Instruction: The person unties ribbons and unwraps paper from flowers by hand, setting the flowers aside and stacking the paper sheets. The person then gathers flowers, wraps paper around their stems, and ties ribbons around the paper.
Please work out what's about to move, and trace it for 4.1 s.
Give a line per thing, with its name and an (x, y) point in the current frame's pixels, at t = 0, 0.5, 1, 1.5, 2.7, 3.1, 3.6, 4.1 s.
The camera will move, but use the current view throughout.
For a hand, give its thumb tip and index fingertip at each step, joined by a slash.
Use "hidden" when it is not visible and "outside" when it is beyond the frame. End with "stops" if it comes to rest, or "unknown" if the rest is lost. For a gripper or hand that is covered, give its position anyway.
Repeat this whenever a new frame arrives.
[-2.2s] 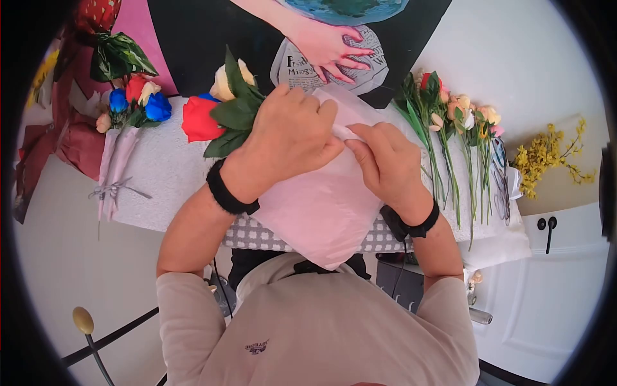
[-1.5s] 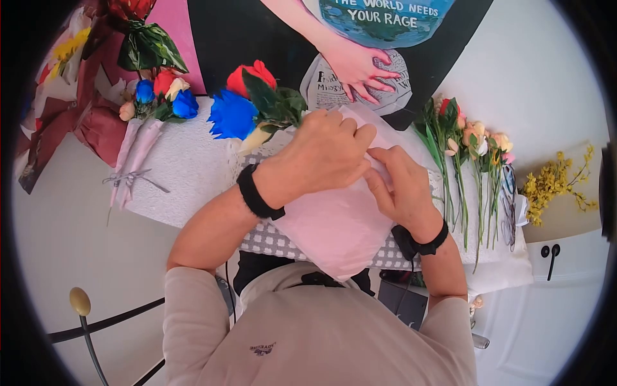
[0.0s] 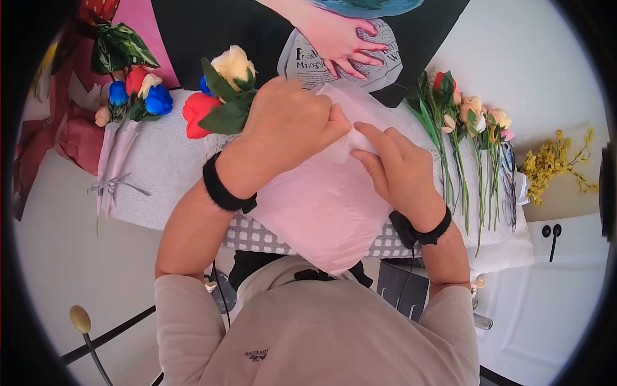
bunch of red, blue and cream roses: (231, 101) (229, 102) (240, 94) (228, 100) (255, 98) (237, 110) (230, 137) (236, 96)
left hand: (321, 112)/(311, 118) (328, 111)/(320, 111) (331, 115)/(329, 113) (334, 119)/(318, 126) (342, 129)/(341, 128) (335, 132)/(323, 134) (330, 133)/(313, 140) (336, 119)/(335, 117)
right hand: (356, 154)/(360, 130) (357, 158)/(355, 149) (366, 153)/(362, 145) (358, 156)/(356, 129) (365, 157)/(363, 156) (355, 155)/(356, 147) (355, 158)/(354, 129) (363, 151)/(362, 150)

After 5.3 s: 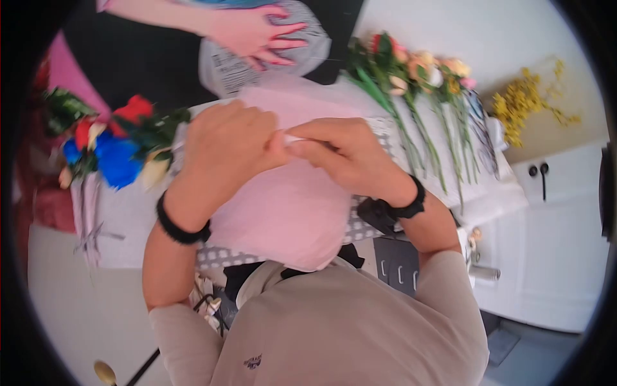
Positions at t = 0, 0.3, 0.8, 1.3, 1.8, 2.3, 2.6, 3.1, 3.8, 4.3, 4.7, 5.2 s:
bunch of red, blue and cream roses: (149, 140) (162, 130) (165, 125) (164, 119) (189, 155) (197, 161) (184, 167) (186, 161) (177, 168) (158, 167) (156, 164) (149, 164)
pink tissue paper sheet: (287, 139) (296, 136) (305, 150) (316, 149) (311, 158) (327, 162) (313, 147) (307, 134) (302, 122) (277, 94) (277, 96) (270, 91)
dark brown ribbon: hidden hidden hidden hidden hidden hidden hidden (483, 128) (501, 103) (279, 117) (276, 112) (272, 126)
left hand: (261, 143)/(259, 135) (270, 143)/(274, 130) (278, 150)/(285, 136) (283, 144)/(298, 123) (282, 159)/(282, 150) (296, 162)/(300, 156) (273, 149)/(283, 144) (271, 142)/(275, 133) (272, 138)/(264, 130) (253, 115)/(239, 114) (274, 116)/(241, 111) (259, 104)/(228, 113)
right hand: (300, 143)/(297, 135) (313, 139)/(303, 141) (321, 148)/(313, 174) (337, 145)/(332, 180) (336, 165)/(334, 162) (349, 169)/(340, 172) (442, 101)/(438, 97) (481, 128)/(482, 125) (502, 89)/(496, 86) (279, 118)/(283, 122) (282, 118)/(278, 118) (280, 131)/(273, 133)

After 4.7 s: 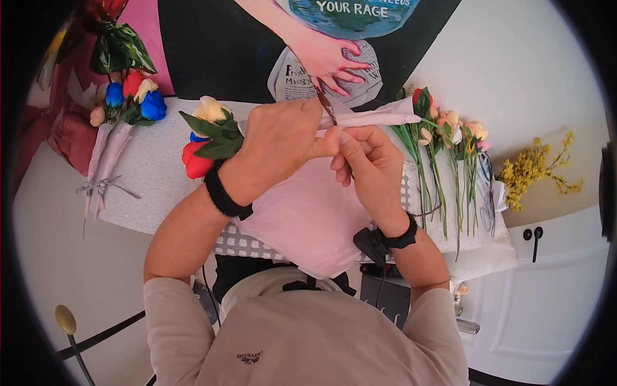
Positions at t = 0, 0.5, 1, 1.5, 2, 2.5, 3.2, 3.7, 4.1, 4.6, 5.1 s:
bunch of red, blue and cream roses: (218, 137) (211, 135) (219, 133) (225, 111) (236, 127) (208, 134) (233, 129) (217, 128) (246, 130) (292, 96) (283, 134)
pink tissue paper sheet: (343, 119) (340, 114) (353, 124) (354, 165) (365, 159) (350, 123) (358, 172) (357, 146) (354, 212) (352, 200) (335, 224)
dark brown ribbon: (338, 130) (332, 141) (334, 139) (380, 153) (359, 152) (349, 137) (352, 162) (344, 142) (345, 192) (336, 165) (316, 192)
left hand: (337, 133)/(309, 120) (328, 120)/(298, 118) (328, 125)/(305, 125) (316, 141)/(308, 138) (323, 137)/(303, 141) (314, 117)/(294, 122) (319, 140)/(299, 145) (318, 131)/(299, 137) (317, 183)/(301, 181) (325, 164)/(322, 159) (309, 180)/(304, 182)
right hand: (343, 137)/(338, 136) (338, 147)/(330, 147) (337, 151)/(326, 149) (402, 151)/(399, 154) (375, 165)/(365, 165) (347, 199)/(340, 203) (350, 187)/(346, 188) (335, 211)/(334, 213) (357, 168)/(354, 176) (349, 154)/(339, 162) (332, 167)/(330, 177)

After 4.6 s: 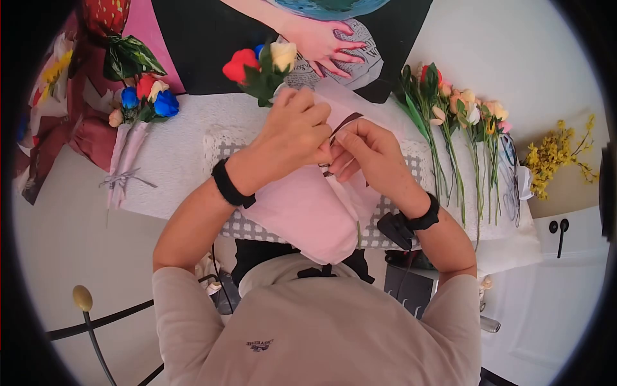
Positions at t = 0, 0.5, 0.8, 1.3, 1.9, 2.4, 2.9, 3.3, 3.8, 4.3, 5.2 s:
bunch of red, blue and cream roses: (268, 79) (261, 114) (264, 122) stops
pink tissue paper sheet: (328, 174) (309, 198) (294, 217) stops
dark brown ribbon: (332, 145) (311, 176) (311, 174) (307, 185) (302, 179) (302, 188) (300, 181) (296, 185) (297, 193) (296, 194) (293, 198)
left hand: (322, 145)/(316, 139) (304, 161)/(299, 163) (311, 175)/(300, 178) (321, 184)/(320, 178) (307, 160)/(303, 174) (308, 165)/(304, 171) (306, 187)/(293, 176) (301, 188)/(288, 180) (297, 194)/(288, 185) (297, 199)/(290, 187) (278, 216)/(274, 206)
right hand: (344, 133)/(335, 142) (325, 146)/(326, 157) (319, 158)/(325, 165) (306, 167)/(312, 167) (326, 170)/(315, 160) (312, 179)/(315, 173) (311, 176)/(316, 169) (313, 175)/(309, 168) (308, 183)/(305, 189) (306, 183)/(301, 188) (320, 168)/(320, 165)

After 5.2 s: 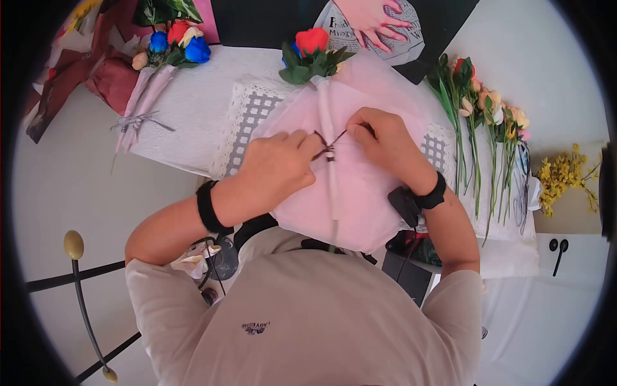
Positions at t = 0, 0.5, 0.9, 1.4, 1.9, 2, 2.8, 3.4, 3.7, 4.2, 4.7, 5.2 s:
bunch of red, blue and cream roses: (316, 64) (306, 61) (212, 44) (205, 60) (212, 57) stops
pink tissue paper sheet: (331, 159) (322, 125) (204, 103) (174, 112) (166, 109) stops
dark brown ribbon: (330, 149) (335, 128) (214, 100) (169, 125) (161, 118) stops
bunch of red rose and pastel tulips: (450, 101) (450, 101) (450, 101) (450, 101) (450, 101) (450, 101) (454, 101) (468, 92) (533, 105) (464, 107) (418, 92) (371, 75)
pink tissue paper sheet: (345, 174) (345, 174) (345, 174) (345, 174) (345, 174) (345, 174) (379, 143) (377, 130) (371, 132) (368, 141) (365, 137) (351, 139)
left hand: (307, 169)/(305, 157) (322, 171)/(326, 172) (204, 145)/(206, 142) (167, 133)/(162, 119) (164, 115)/(157, 104) (179, 120)/(170, 105) (323, 206)/(335, 193) (335, 202)/(340, 172) (330, 197)/(336, 170) (374, 225)/(381, 199) (346, 193)/(355, 181) (336, 189)/(341, 173)
right hand: (355, 129)/(354, 127) (363, 121)/(357, 110) (359, 126)/(356, 119) (359, 129)/(355, 123) (369, 127)/(364, 120) (378, 127)/(374, 116) (459, 142)/(469, 142) (475, 141)/(475, 147) (511, 148)/(504, 149) (464, 156)/(455, 153) (438, 164)/(430, 163) (410, 154)/(405, 153)

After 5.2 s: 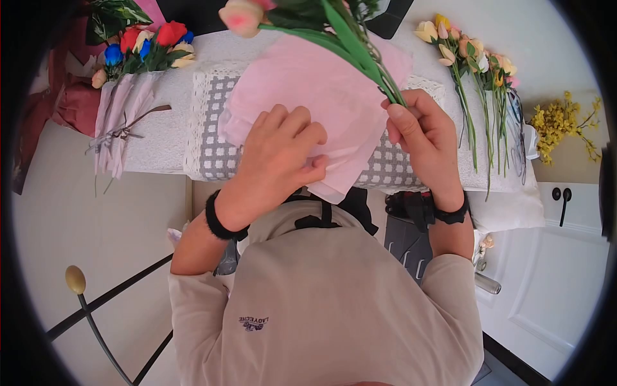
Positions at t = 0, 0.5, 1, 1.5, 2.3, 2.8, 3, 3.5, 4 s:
bunch of red rose and pastel tulips: (333, 31) (222, 141) (220, 131) (219, 131) (221, 121) (205, 129) (200, 117) (197, 106) (192, 78)
pink tissue paper sheet: (318, 101) (322, 84) (322, 84) (322, 85) (325, 81) (323, 77) (323, 73) (326, 75) (326, 77)
left hand: (316, 161)/(318, 142) (301, 150)/(311, 145) (297, 140)/(304, 132) (301, 141)/(302, 129) (303, 140)/(314, 121) (297, 139)/(308, 116) (289, 130)/(297, 108) (291, 120)/(294, 97) (288, 111)/(291, 87)
right hand: (392, 109)/(386, 109) (323, 124)/(318, 117) (334, 140)/(328, 120) (337, 139)/(326, 124) (335, 118)/(334, 117) (328, 117)/(328, 114) (331, 112)/(330, 97) (323, 123)/(314, 105) (322, 109)/(319, 99)

